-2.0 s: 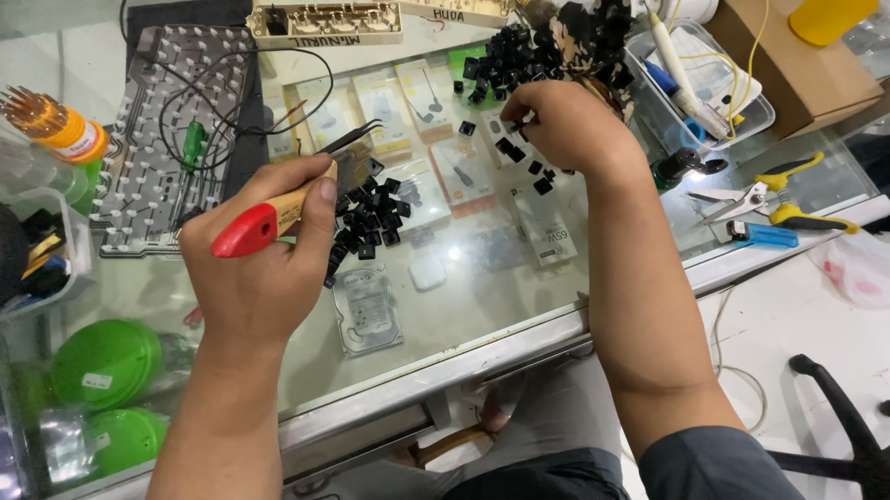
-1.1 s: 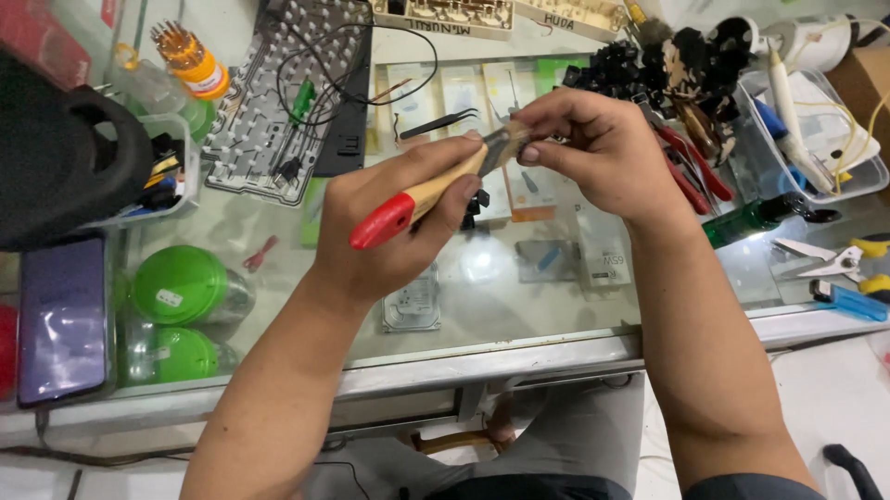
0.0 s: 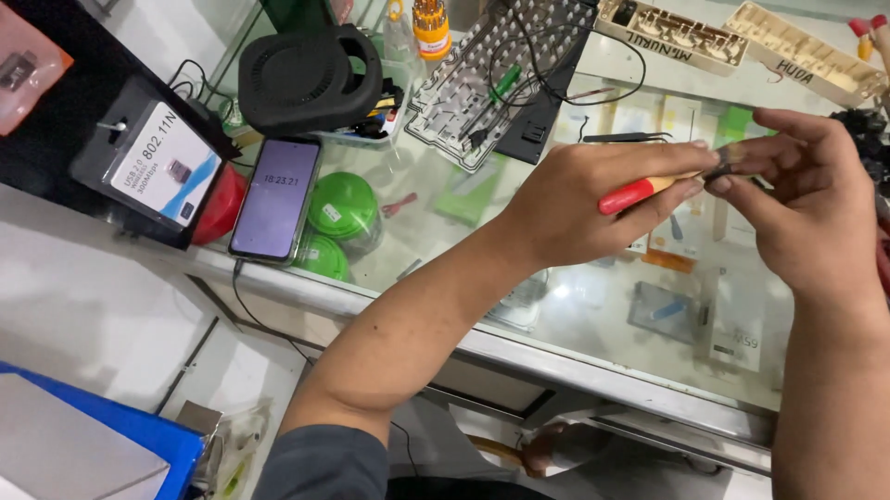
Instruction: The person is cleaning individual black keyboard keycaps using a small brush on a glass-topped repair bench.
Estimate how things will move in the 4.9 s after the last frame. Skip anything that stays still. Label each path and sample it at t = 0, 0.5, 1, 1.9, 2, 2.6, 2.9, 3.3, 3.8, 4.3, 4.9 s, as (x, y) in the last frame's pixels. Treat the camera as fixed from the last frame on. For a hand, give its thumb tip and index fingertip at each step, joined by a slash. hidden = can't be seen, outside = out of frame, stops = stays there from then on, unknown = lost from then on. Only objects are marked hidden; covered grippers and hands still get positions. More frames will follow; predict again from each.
wooden paintbrush with red-tipped handle: (665, 182) (651, 179) (647, 182) (651, 142) (654, 142) (639, 140) (659, 158) (670, 182) (657, 162) (680, 133) (653, 161)
black keycap: (720, 169) (726, 164) (754, 154) (817, 140) (817, 140) (757, 163) (734, 164) (745, 165) (712, 173) (702, 164) (699, 180)
left hand: (689, 186)/(709, 159) (688, 187)/(705, 156) (682, 182)/(692, 170) (681, 142)/(704, 113) (678, 143)/(703, 112) (667, 142)/(691, 112) (688, 162)/(716, 133) (713, 185)/(747, 158) (691, 159)/(719, 134) (700, 138)/(730, 112) (696, 156)/(719, 134)
right hand: (718, 182)/(761, 124) (727, 175)/(769, 119) (755, 164)/(772, 117) (817, 154)/(829, 111) (815, 156)/(821, 118) (744, 173)/(765, 148) (738, 171)/(729, 147) (758, 159)/(726, 143) (721, 175)/(710, 152) (710, 163)/(699, 143) (710, 172)/(700, 145)

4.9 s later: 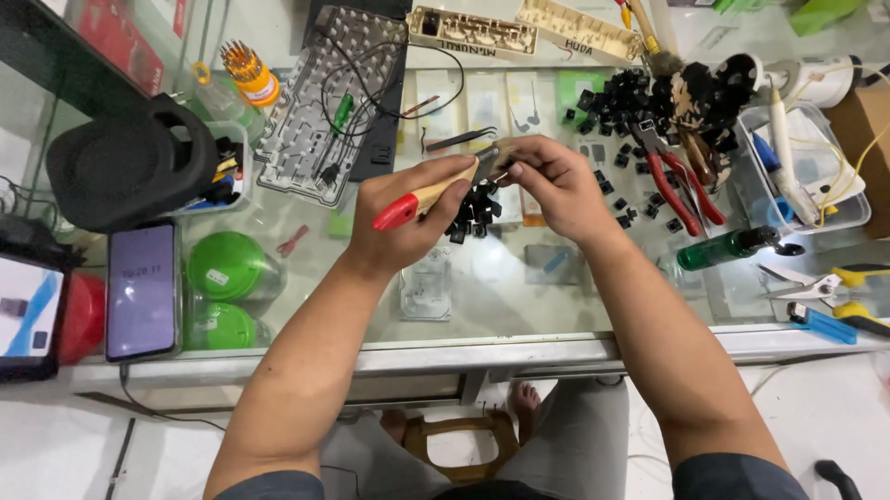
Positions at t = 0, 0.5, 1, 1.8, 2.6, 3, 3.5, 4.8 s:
wooden paintbrush with red-tipped handle: (439, 189) (450, 186) (450, 183) (412, 166) (455, 141) (496, 165) (475, 169) (483, 178)
black keycap: (506, 174) (517, 157) (521, 156) hidden hidden hidden hidden hidden
black keycap: hidden hidden hidden hidden (579, 111) (541, 135) (534, 135) (534, 144)
left hand: (468, 178)/(478, 158) (473, 175)/(487, 160) (470, 179)/(479, 162) (428, 154)/(433, 139) (477, 149)/(480, 115) (521, 162)/(534, 135) (490, 166)/(501, 139) (499, 173)/(514, 152)
right hand: (511, 165)/(498, 145) (520, 152)/(507, 139) (526, 150)/(512, 134) (576, 128)/(570, 100) (582, 120)/(572, 99) (542, 137)/(535, 113) (537, 144)/(529, 115) (536, 147)/(529, 119)

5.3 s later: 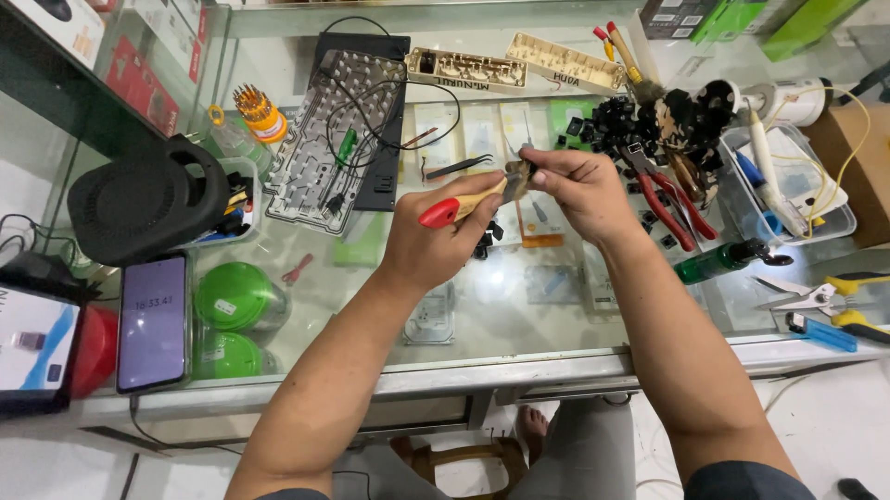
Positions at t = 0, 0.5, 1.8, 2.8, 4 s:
wooden paintbrush with red-tipped handle: (476, 199) (473, 196) (474, 203) (466, 198) (430, 172)
left hand: (494, 197)/(504, 176) (487, 190)/(499, 174) (490, 197)/(498, 174) (490, 190)/(497, 168) (451, 160)/(448, 140)
right hand: (533, 175)/(526, 152) (525, 180)/(519, 156) (524, 180)/(518, 156) (516, 186)/(516, 167) (556, 168)/(540, 147)

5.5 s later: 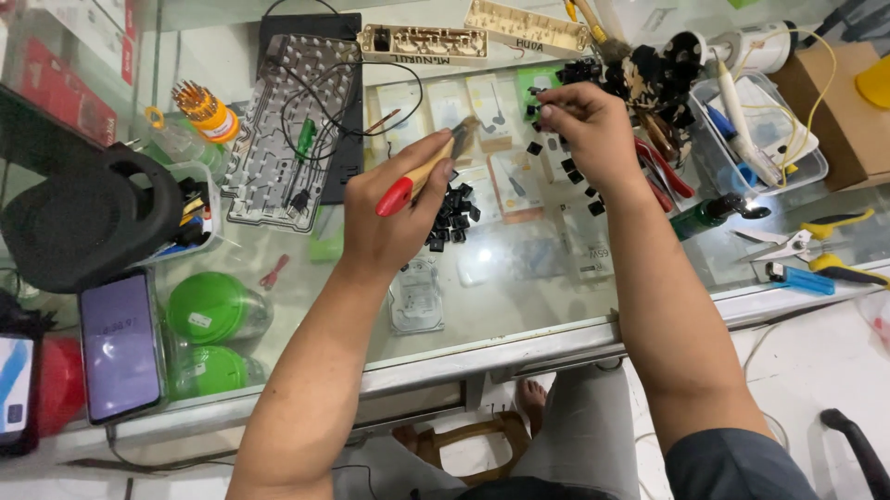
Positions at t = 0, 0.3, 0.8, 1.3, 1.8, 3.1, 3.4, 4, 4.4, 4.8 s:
wooden paintbrush with red-tipped handle: (427, 168) (448, 177) (442, 176) (451, 180) (427, 186) (433, 179) (434, 184) stops
black keycap: (538, 106) (500, 138) (485, 144) (490, 139) (497, 133) (500, 142) (493, 140) (499, 149) (502, 157) (507, 159)
left hand: (447, 166)/(445, 136) (471, 173)/(476, 148) (460, 170)/(463, 145) (469, 181)/(473, 150) (454, 171)/(460, 153) (451, 167)/(461, 145) (454, 170)/(465, 151) (456, 173)/(463, 144) (457, 180)/(469, 162) (449, 180)/(464, 170)
right hand: (544, 110)/(539, 100) (499, 131)/(489, 115) (492, 149)/(484, 127) (491, 144)/(484, 112) (500, 138)/(484, 112) (502, 142)/(486, 117) (496, 146)/(480, 119) (491, 165)/(489, 147) (493, 167)/(493, 157) (494, 176)/(495, 164)

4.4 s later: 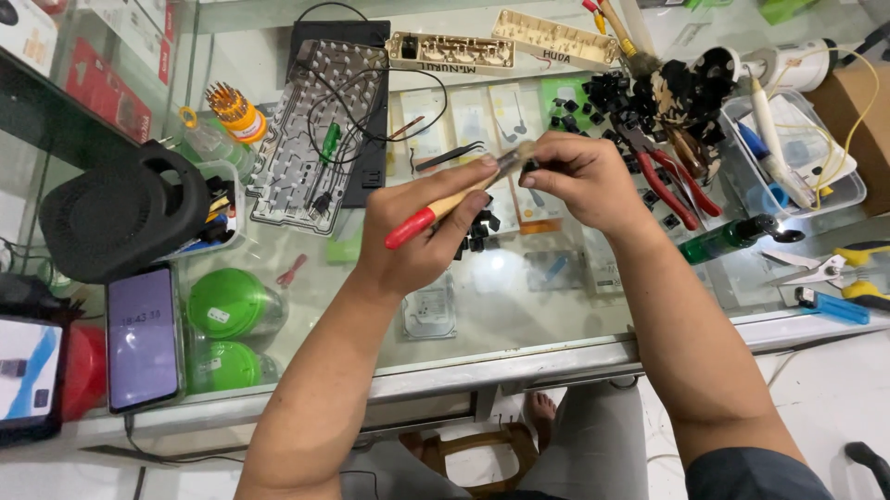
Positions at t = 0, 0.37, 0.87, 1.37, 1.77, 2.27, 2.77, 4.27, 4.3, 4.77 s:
wooden paintbrush with red-tipped handle: (456, 199) (462, 198) (437, 193) (432, 177) (448, 185) (457, 186) (459, 191) (452, 190) (457, 192) (447, 183)
black keycap: hidden hidden hidden hidden hidden (575, 114) (526, 154) (528, 164) stops
left hand: (485, 189)/(499, 171) (477, 189)/(493, 180) (462, 182)/(472, 175) (451, 163)/(451, 145) (469, 174)/(471, 159) (479, 179)/(479, 159) (480, 181)/(488, 166) (477, 183)/(485, 166) (478, 183)/(485, 166) (469, 177)/(475, 159)
right hand: (519, 177)/(520, 166) (519, 185)/(521, 174) (507, 183)/(507, 167) (578, 140)/(570, 116) (581, 131)/(566, 110) (579, 121)/(568, 104) (530, 156)/(521, 133) (520, 167)/(527, 152) stops

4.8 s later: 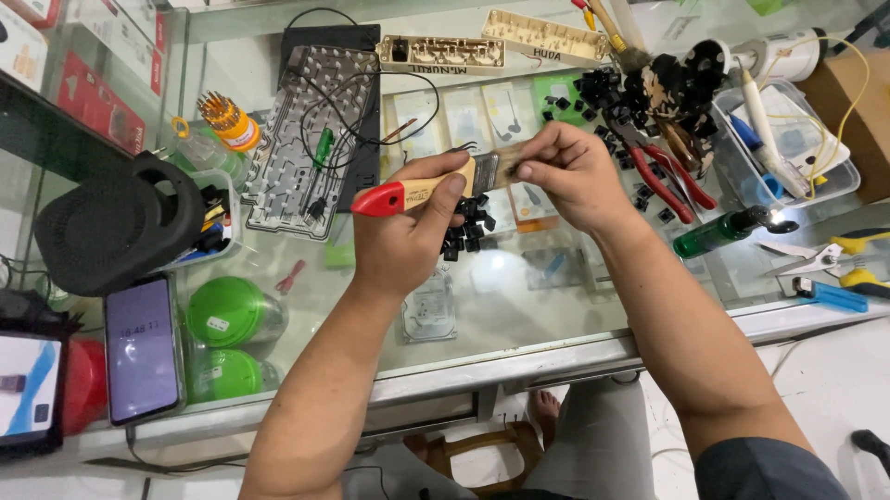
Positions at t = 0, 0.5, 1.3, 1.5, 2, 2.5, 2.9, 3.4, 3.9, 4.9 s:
wooden paintbrush with red-tipped handle: (435, 186) (453, 198) (438, 194) (439, 193) (407, 169) (415, 174) (424, 177) (456, 191) (467, 202) (474, 213)
black keycap: (515, 168) (523, 163) (524, 167) (524, 167) (455, 218) hidden hidden hidden hidden hidden
black keycap: hidden hidden hidden hidden hidden hidden (566, 133) (521, 155) (520, 143) (528, 145)
left hand: (456, 179)/(462, 161) (477, 186)/(485, 161) (463, 188)/(469, 169) (462, 184)/(466, 166) (429, 155)/(426, 138) (435, 163)/(433, 143) (446, 168)/(443, 148) (482, 186)/(488, 165) (493, 196)/(502, 167) (496, 207)/(506, 178)
right hand: (515, 166)/(518, 151) (526, 162)/(536, 151) (523, 166)/(529, 161) (527, 163)/(533, 159) (459, 224)/(452, 212) (587, 154)/(579, 147) (571, 140)/(566, 128) (521, 162)/(530, 125) (520, 146)/(518, 130) (532, 145)/(529, 122)

